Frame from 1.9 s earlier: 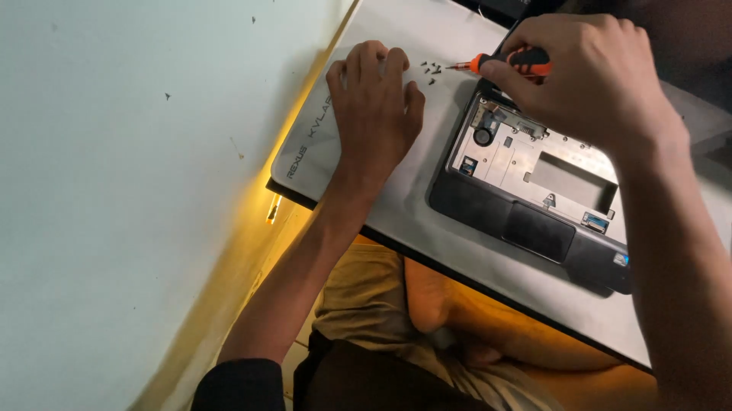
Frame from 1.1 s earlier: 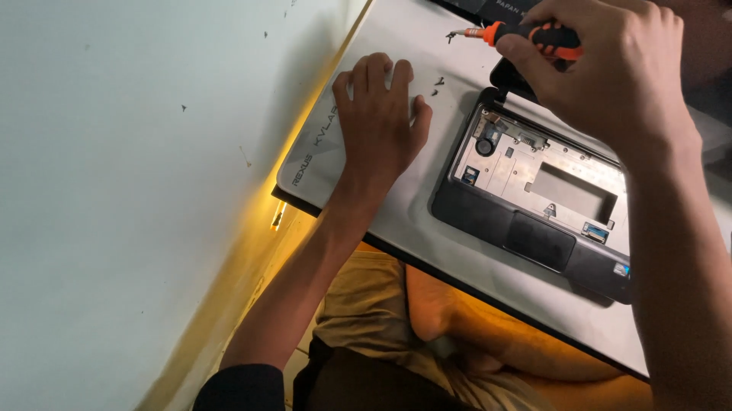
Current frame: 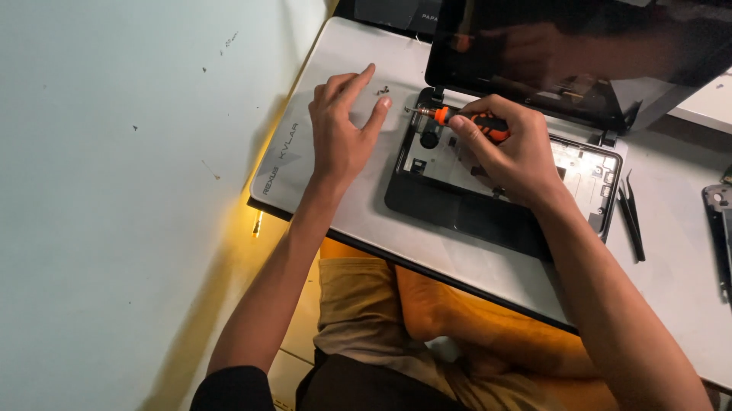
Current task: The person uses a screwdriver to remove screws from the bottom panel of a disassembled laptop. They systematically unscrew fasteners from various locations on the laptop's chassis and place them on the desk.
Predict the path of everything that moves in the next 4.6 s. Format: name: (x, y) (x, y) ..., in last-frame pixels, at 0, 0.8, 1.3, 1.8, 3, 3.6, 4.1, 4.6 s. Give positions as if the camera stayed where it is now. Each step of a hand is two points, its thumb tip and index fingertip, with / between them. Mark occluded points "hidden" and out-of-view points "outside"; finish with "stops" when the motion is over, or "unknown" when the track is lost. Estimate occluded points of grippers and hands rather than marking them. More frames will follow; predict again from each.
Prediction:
orange and black screwdriver: (463, 119) (461, 118) (472, 113) (461, 115) (496, 124) (571, 106) (655, 127) (684, 157)
tiny dark screw: (407, 110) (402, 108) (415, 97) (405, 109) (439, 141) (505, 133) (577, 162) (611, 185)
left hand: (385, 99)/(374, 71) (404, 114)/(404, 115) (374, 104)/(375, 96) (401, 110)/(402, 114) (424, 141)/(424, 124) (443, 184)/(441, 154) (555, 278)/(549, 193) (562, 175)/(571, 160)
right hand: (452, 126)/(457, 123) (450, 123)/(454, 118) (462, 113)/(467, 110) (451, 119)/(459, 105) (490, 116)/(494, 117) (573, 72)/(589, 96) (678, 77)/(669, 120) (698, 117)/(702, 156)

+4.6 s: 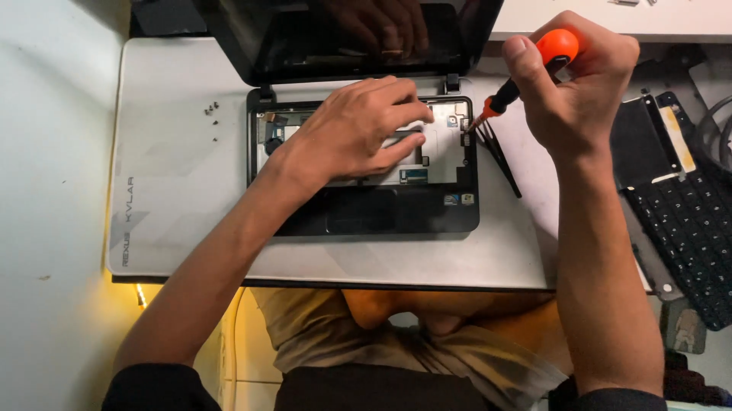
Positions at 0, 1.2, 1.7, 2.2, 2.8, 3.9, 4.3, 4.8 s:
orange and black screwdriver: (518, 82) (497, 117) (498, 121) (499, 125) (517, 125) (551, 123) (569, 137) (537, 143)
tiny dark screw: (465, 132) (463, 160) (464, 160) hidden hidden (477, 105) (488, 126) (477, 162)
left hand: (419, 136)/(422, 118) (427, 152)/(433, 136) (428, 151)/(432, 136) (448, 154)/(456, 140) (456, 153)/(478, 153) (472, 111)/(480, 114) (481, 137)/(484, 134) (483, 175)/(485, 162)
right hand: (513, 36)/(535, 75) (472, 90)/(502, 110) (472, 99)/(494, 117) (476, 102)/(498, 111) (485, 102)/(525, 113) (513, 129)/(545, 108) (546, 143)/(564, 122) (519, 153)/(528, 144)

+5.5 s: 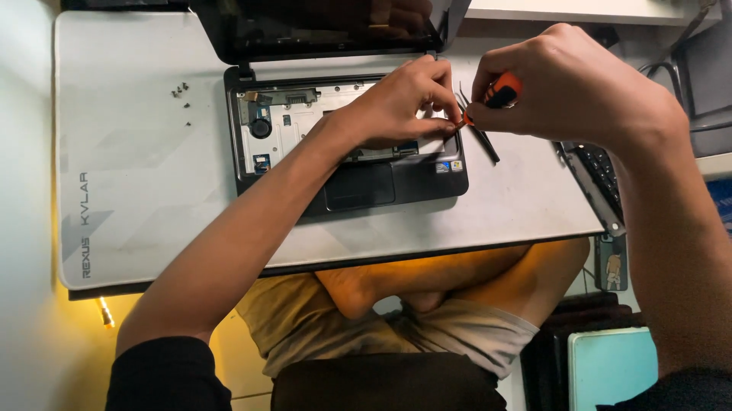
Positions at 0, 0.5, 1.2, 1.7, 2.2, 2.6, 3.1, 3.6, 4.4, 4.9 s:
orange and black screwdriver: (489, 100) (487, 104) (491, 94) (481, 98) (476, 95) (480, 94) (483, 95) (529, 85) (516, 94) (516, 98)
tiny dark screw: hidden hidden hidden hidden hidden hidden hidden (461, 99) (451, 77) (452, 79)
left hand: (456, 132)/(460, 123) (453, 134)/(457, 124) (453, 134)/(456, 125) (452, 135)/(454, 128) (445, 135)/(450, 132) (451, 131)/(455, 129) (453, 131)/(452, 129) (453, 97)/(452, 106) (450, 64)/(447, 80) (451, 64)/(449, 78)
right hand: (472, 115)/(488, 108) (475, 115)/(493, 114) (463, 114)/(481, 61) (461, 128)/(490, 68) (457, 103)/(485, 77) (465, 96)/(501, 87) (460, 89)/(517, 94) (518, 83)/(548, 69) (527, 84)/(533, 86) (524, 90)/(535, 89)

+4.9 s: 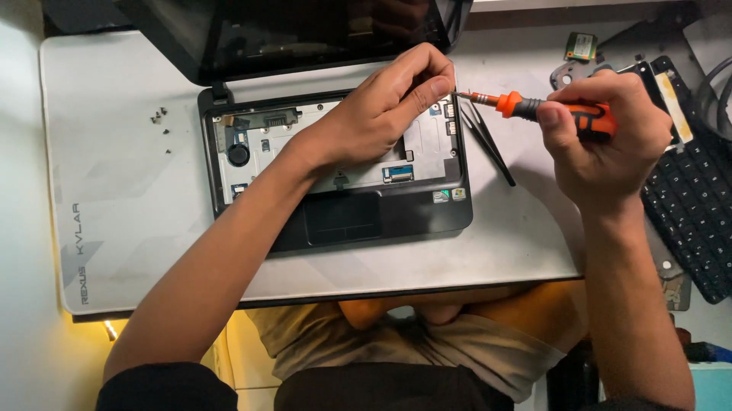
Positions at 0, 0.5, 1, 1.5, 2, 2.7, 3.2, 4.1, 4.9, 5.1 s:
orange and black screwdriver: (540, 111) (533, 111) (550, 98) (501, 79) (489, 77) (473, 63) (494, 13) (418, 73) (348, 92) (340, 91)
tiny dark screw: (455, 92) (455, 87) (457, 92) hidden hidden hidden (398, 73) (351, 107) (288, 127) (286, 127)
left hand: (446, 82)/(448, 95) (448, 76)/(450, 85) (450, 86)/(451, 88) (443, 108)/(440, 98) (440, 103)/(435, 91) (431, 86)/(429, 93) (322, 53)/(353, 79) (237, 76)/(243, 84) (255, 84)/(233, 105) (258, 82)/(234, 105)
right hand: (550, 101)/(567, 98) (535, 113)/(552, 97) (534, 103)/(561, 83) (484, 93)/(501, 74) (467, 93)/(489, 64) (452, 77)/(468, 41) (462, 3)/outside (400, 66)/(425, 55) (330, 93)/(348, 73) (319, 94)/(339, 77)

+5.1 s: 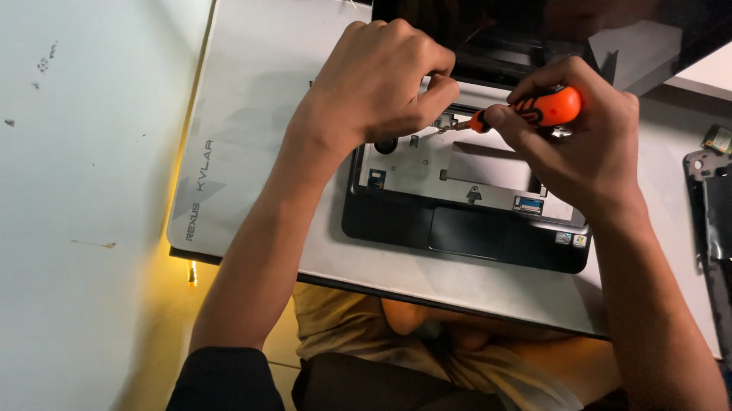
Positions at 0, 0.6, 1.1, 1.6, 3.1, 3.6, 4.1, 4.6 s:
orange and black screwdriver: (515, 115) (571, 105) (614, 113) (619, 118) (637, 123) (636, 118) (644, 118) (640, 128)
tiny dark screw: (440, 131) (477, 115) (507, 114) (514, 105) (526, 118) stops
left hand: (435, 82)/(405, 96) (452, 118)/(461, 98) (504, 117)/(500, 117) (511, 108)/(513, 114) (525, 121)/(524, 129) stops
right hand: (489, 111)/(521, 103) (554, 92)/(582, 85) (609, 102)/(633, 99) (603, 116)/(637, 100) (630, 122)/(657, 106) (635, 117)/(653, 102) (647, 118)/(661, 102) (628, 135)/(656, 109)

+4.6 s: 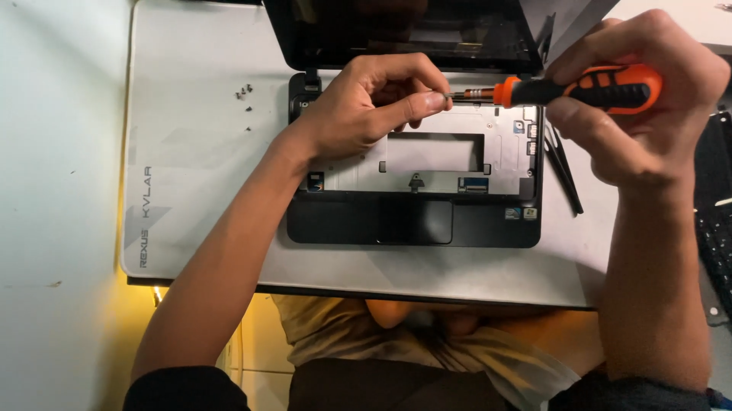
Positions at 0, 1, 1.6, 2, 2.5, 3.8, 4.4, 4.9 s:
orange and black screwdriver: (560, 91) (558, 93) (549, 98) (503, 131) (481, 139) (478, 152) (466, 160) (470, 151)
tiny dark screw: (448, 97) (450, 99) (450, 118) hidden hidden hidden hidden hidden
left hand: (442, 103)/(447, 109) (443, 105)/(442, 112) (441, 122)/(443, 125) (434, 171)/(440, 170) (424, 177)/(429, 176) (419, 175)/(425, 175) stops
right hand: (549, 101)/(574, 69) (552, 100)/(575, 70) (530, 85)/(549, 81) (469, 128)/(502, 111) (443, 140)/(480, 127) (437, 162)/(475, 144) (428, 174)/(462, 150) (435, 160)/(466, 141)

